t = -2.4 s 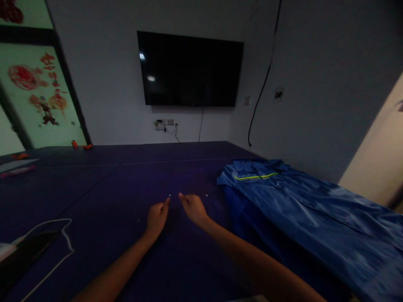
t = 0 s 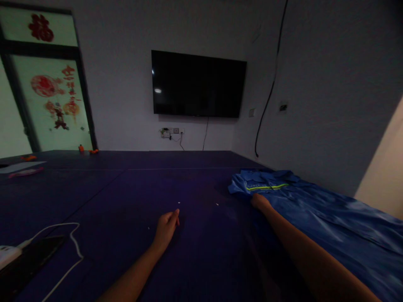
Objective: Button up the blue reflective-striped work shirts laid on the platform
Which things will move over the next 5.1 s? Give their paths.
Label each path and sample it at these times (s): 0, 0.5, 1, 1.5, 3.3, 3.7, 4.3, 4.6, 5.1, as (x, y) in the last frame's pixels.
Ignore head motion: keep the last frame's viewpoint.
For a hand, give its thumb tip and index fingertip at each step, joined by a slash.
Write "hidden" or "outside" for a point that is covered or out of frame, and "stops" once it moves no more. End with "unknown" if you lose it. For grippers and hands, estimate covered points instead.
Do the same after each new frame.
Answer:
light blue work shirt with reflective stripe: (309, 216) (273, 219) (206, 223) (195, 230) (204, 231) (199, 222) (198, 217) stops
dark blue work shirt with reflective stripe: (271, 237) (203, 243) (121, 250) (124, 257) (111, 233) (114, 222) stops
left hand: (178, 209)/(178, 225) (169, 200)/(173, 209) (126, 209)/(124, 203) (134, 199)/(129, 196) (142, 196)/(139, 202) (190, 184)/(187, 186) (191, 195)/(186, 190) (190, 192)/(185, 188) (189, 193)/(187, 187)

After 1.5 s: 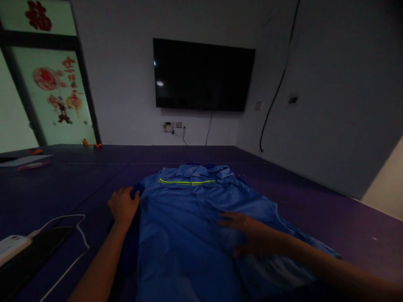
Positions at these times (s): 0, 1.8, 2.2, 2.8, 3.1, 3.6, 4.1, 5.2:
light blue work shirt with reflective stripe: (198, 225) (210, 229) (203, 218) (202, 212) (202, 212) (201, 213) stops
dark blue work shirt with reflective stripe: (129, 247) (116, 225) (119, 215) stops
left hand: (137, 192)/(132, 189) (145, 189)/(142, 195) (193, 178)/(190, 181) (194, 189)/(189, 185) (192, 186)/(187, 182) (192, 187)/(190, 182) (191, 188)/(190, 179) unknown
right hand: (236, 257)/(220, 224) (201, 201)/(195, 201) (195, 187)/(196, 185) (200, 186)/(198, 185) (198, 185)/(198, 184) (196, 183)/(193, 184) (194, 184)/(190, 183) (193, 184)/(189, 183)

